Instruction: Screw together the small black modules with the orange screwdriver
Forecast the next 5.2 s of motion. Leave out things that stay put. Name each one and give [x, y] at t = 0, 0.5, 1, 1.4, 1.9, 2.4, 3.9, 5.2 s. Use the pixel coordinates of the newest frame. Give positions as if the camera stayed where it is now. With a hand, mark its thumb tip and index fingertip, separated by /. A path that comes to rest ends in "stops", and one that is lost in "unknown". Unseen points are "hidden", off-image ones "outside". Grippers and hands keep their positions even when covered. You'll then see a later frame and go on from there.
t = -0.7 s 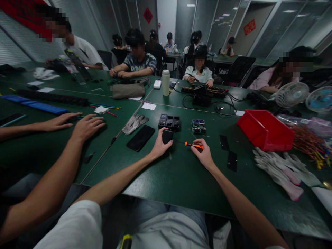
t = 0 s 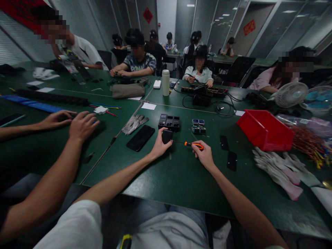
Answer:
small black box module: [167, 137] [167, 137] [164, 136] [165, 138] [167, 137] [168, 136] [180, 150] [180, 150]
left hand: [172, 141]/[168, 129] [172, 141]/[168, 129] [166, 133]/[164, 128] [164, 131]/[165, 129] [170, 135]/[165, 125] [173, 141]/[169, 129] [183, 158]/[185, 143] [181, 157]/[183, 144]
right hand: [193, 146]/[193, 145] [194, 144]/[193, 147] [198, 142]/[197, 143] [197, 143]/[196, 144] [195, 144]/[196, 144] [198, 142]/[194, 141] [184, 157]/[186, 144] [183, 156]/[185, 144]

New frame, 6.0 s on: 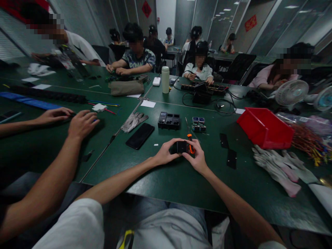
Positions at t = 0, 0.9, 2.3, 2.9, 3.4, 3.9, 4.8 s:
small black box module: [181, 147] [181, 141] [168, 135] stops
left hand: [182, 154]/[184, 141] [181, 147]/[180, 136] [174, 140]/[167, 124] [175, 144]/[166, 124] [173, 143]/[167, 125] [175, 143]/[171, 126] [175, 142]/[170, 127]
right hand: [183, 153]/[185, 142] [191, 144]/[190, 137] [189, 147]/[188, 145] [191, 145]/[189, 146] [191, 145]/[189, 146] [189, 147]/[189, 147] [190, 148]/[190, 143]

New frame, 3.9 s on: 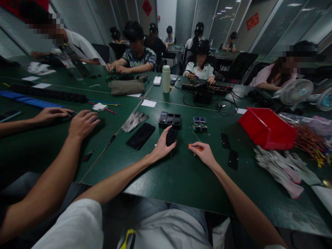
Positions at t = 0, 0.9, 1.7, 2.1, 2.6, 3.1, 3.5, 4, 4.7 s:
right hand: [191, 148]/[190, 148] [191, 149]/[191, 143] [195, 143]/[195, 145] [195, 146]/[194, 144] [196, 142]/[195, 145] [195, 146]/[194, 146] [196, 143]/[196, 138] stops

